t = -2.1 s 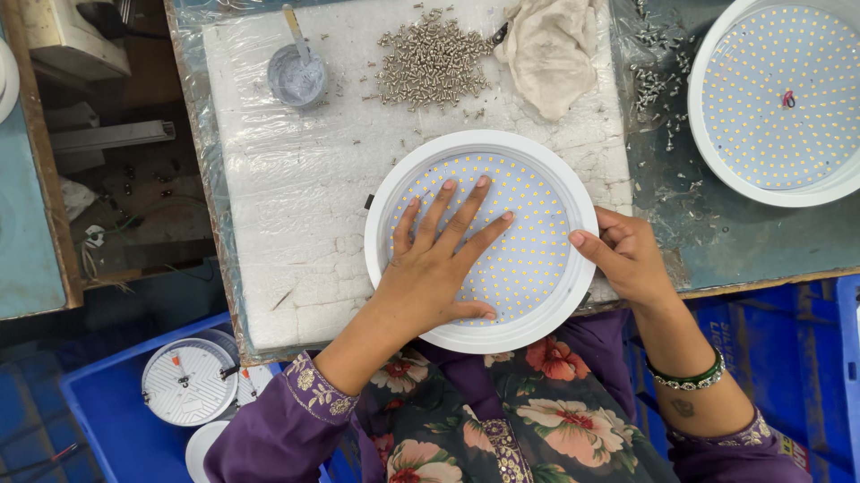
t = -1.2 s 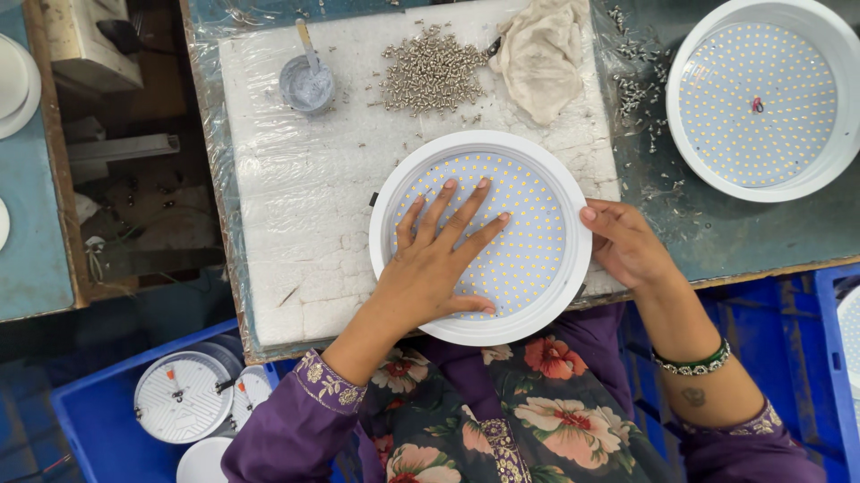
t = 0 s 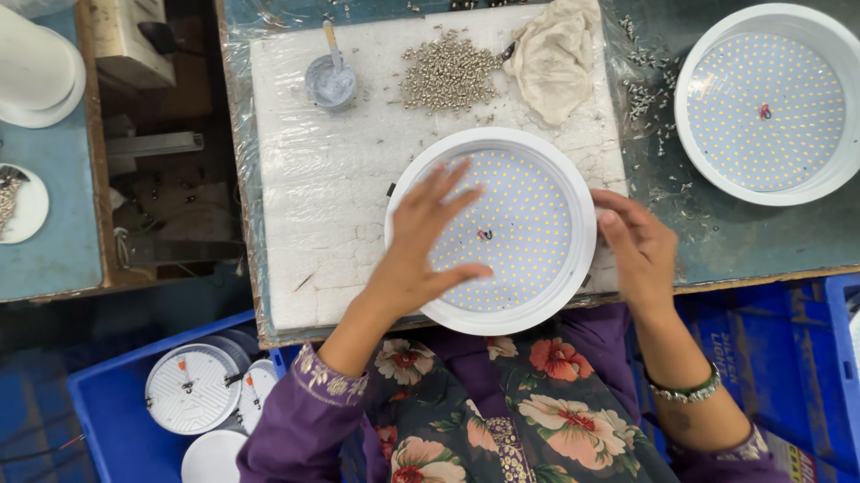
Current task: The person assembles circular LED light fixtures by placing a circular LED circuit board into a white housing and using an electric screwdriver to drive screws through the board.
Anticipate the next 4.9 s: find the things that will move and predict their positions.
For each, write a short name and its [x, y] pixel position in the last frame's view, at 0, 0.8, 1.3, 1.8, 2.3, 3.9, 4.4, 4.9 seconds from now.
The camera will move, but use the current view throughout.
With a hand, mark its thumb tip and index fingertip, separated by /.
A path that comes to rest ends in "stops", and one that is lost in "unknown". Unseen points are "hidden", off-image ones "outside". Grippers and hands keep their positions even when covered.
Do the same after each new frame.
green electric screwdriver: hidden hidden hidden hidden hidden hidden [729, 28] [737, 69]
left hand: [492, 279]/[481, 191] [438, 287]/[430, 252] [435, 287]/[433, 253] [442, 287]/[430, 241] [447, 282]/[432, 235] [430, 73]/[434, 69] [437, 139]/[437, 137] [443, 174]/[440, 169]
right hand: [604, 214]/[596, 196] [498, 314]/[506, 232] [501, 314]/[508, 232] [625, 252]/[615, 235] [561, 251]/[592, 201] outside [639, 109]/[634, 60] [612, 140]/[621, 118]

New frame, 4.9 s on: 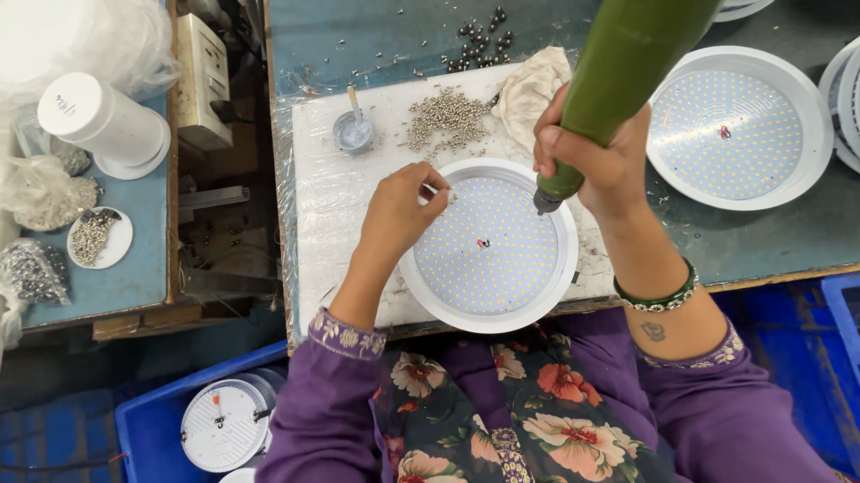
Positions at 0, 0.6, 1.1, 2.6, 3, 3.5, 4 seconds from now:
green electric screwdriver: [618, 83] [596, 96] [606, 101] [597, 140] [595, 136] [569, 125] [612, 133]
small silver screw: hidden [493, 233] [497, 235] [485, 234] [487, 232] [494, 252] hidden
left hand: [444, 199]/[442, 195] [489, 240]/[488, 235] [492, 242]/[491, 234] [491, 254]/[491, 227] [490, 257]/[489, 233] [485, 252]/[485, 232] [452, 196]/[452, 191]
right hand: [549, 138]/[554, 124] [509, 157]/[521, 141] [516, 163]/[528, 156] [510, 187]/[527, 174] [507, 184]/[521, 173] [505, 177]/[515, 175] [543, 197]/[548, 186]

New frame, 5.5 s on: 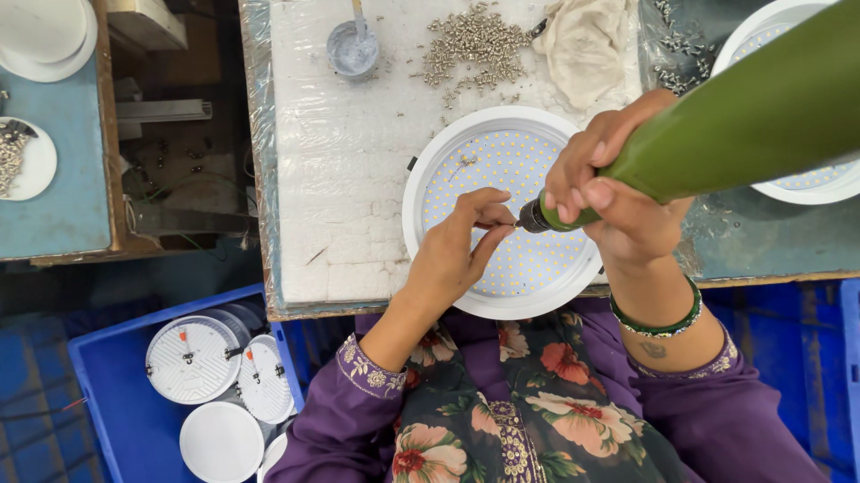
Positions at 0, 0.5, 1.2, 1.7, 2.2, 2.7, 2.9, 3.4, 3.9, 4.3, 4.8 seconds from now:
green electric screwdriver: [699, 141] [655, 94] [644, 89] [632, 95] [626, 88] [667, 86] [701, 89] [726, 120] [724, 137] [704, 155] [669, 148]
left hand: [509, 229]/[499, 191] [494, 187]/[493, 139] [501, 216]/[492, 168] [505, 272]/[484, 217] [507, 270]/[485, 216] [464, 191]/[469, 170] [456, 169]/[462, 154] [503, 228]/[495, 219] [508, 229]/[491, 205] [497, 229]/[480, 203] [484, 223]/[475, 187]
right hand: [592, 181]/[612, 157] [533, 139]/[556, 119] [524, 141]/[547, 122] [515, 144]/[538, 128] [504, 145]/[524, 127] [552, 133]/[571, 123] [576, 147]/[596, 135] [576, 172]/[600, 154] [587, 186]/[609, 161] [559, 199]/[587, 175] [518, 192]/[545, 170]

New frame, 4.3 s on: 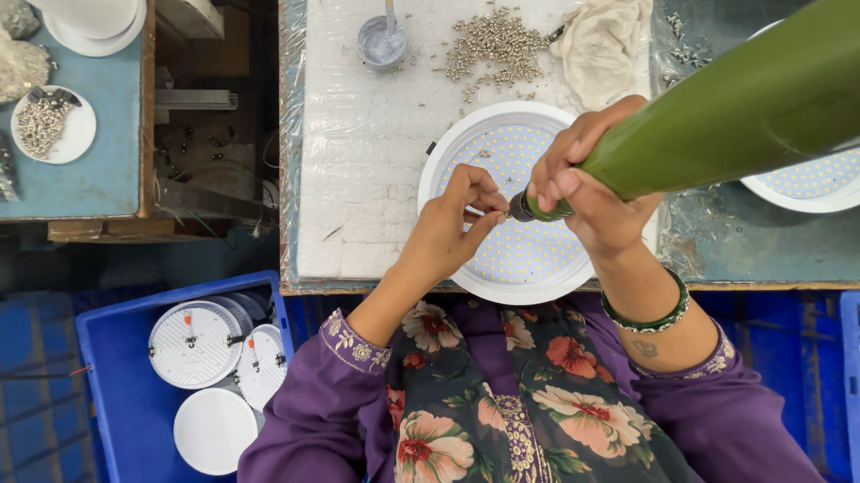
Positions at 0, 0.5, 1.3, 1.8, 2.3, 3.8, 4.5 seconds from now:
green electric screwdriver: [692, 127] [662, 127] [632, 139] [596, 116] [599, 116] [756, 104] [754, 139]
left hand: [502, 215]/[487, 189] [489, 210]/[483, 173] [484, 213]/[485, 169] [471, 287]/[478, 224] [471, 253]/[483, 228] [481, 146]/[485, 139] [527, 231]/[527, 209]
right hand: [562, 169]/[588, 149] [524, 170]/[550, 149] [505, 179]/[523, 163] [484, 180]/[500, 163] [490, 175]/[505, 160] [627, 160]/[650, 145] [606, 200]/[625, 173]

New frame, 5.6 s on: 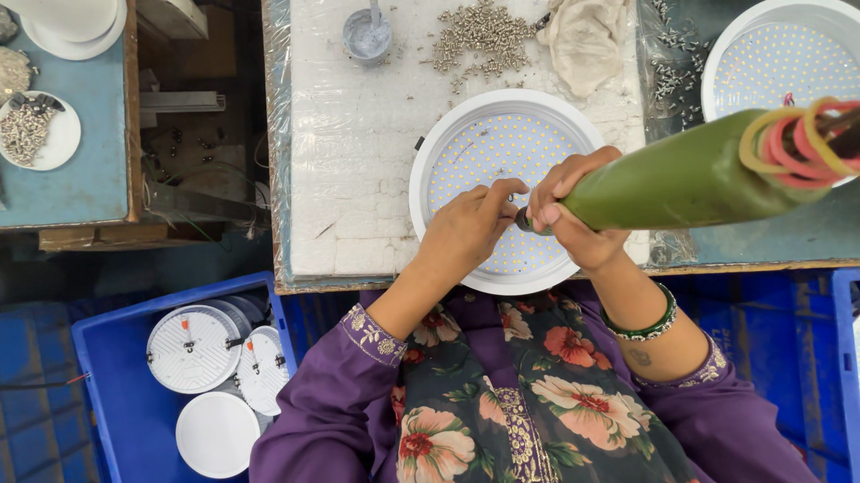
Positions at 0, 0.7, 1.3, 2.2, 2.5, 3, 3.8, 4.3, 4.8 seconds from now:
green electric screwdriver: [685, 177] [669, 170] [656, 160] [746, 89] [783, 91] [790, 66] [736, 80] [630, 16] [604, 13]
small silver screw: hidden hidden hidden hidden hidden [560, 184] [542, 157] hidden hidden
left hand: [514, 219]/[519, 190] [479, 270]/[488, 243] [485, 275]/[489, 246] [474, 150]/[481, 132] [477, 136]/[482, 125] [551, 192]/[552, 166] [530, 169]/[521, 129] [495, 123]/[501, 94] [491, 117]/[495, 80]
right hand: [546, 204]/[568, 187] [537, 198]/[563, 180] [534, 195]/[556, 179] [613, 160]/[634, 141] [651, 150]/[676, 133] [642, 115]/[667, 97] [608, 111]/[636, 92] [534, 66]/[547, 51] [521, 60]/[534, 45]

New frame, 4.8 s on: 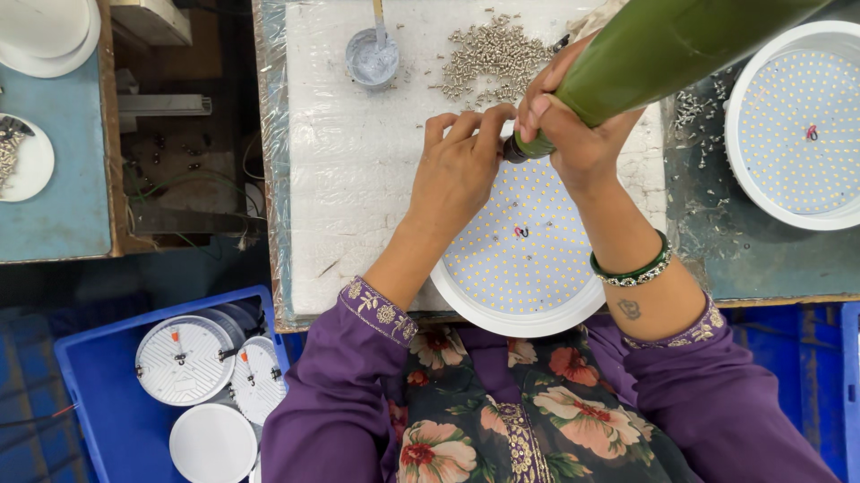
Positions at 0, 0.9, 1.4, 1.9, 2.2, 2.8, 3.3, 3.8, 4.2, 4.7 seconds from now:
green electric screwdriver: [645, 56] [597, 69] [791, 125] [842, 228] [817, 284] [802, 297] [767, 343] [753, 337] [743, 334] [742, 332]
small silver screw: hidden hidden hidden hidden [561, 284] [557, 292] [556, 318] hidden hidden hidden
left hand: [501, 145]/[509, 108] [484, 159]/[478, 139] [462, 133]/[454, 122] [530, 230]/[531, 216] [552, 286]/[551, 258] [548, 290]/[545, 258] [545, 302]/[551, 269] [537, 310]/[552, 284] [524, 355]/[553, 304] [516, 327]/[529, 313]
right hand: [543, 97]/[559, 84] [514, 100]/[535, 94] [668, 152]/[707, 125] [690, 255]/[717, 231] [680, 297]/[706, 276] [666, 307]/[692, 286] [630, 330]/[665, 308] [607, 318]/[639, 308] [600, 317]/[631, 307] [599, 320]/[628, 308]

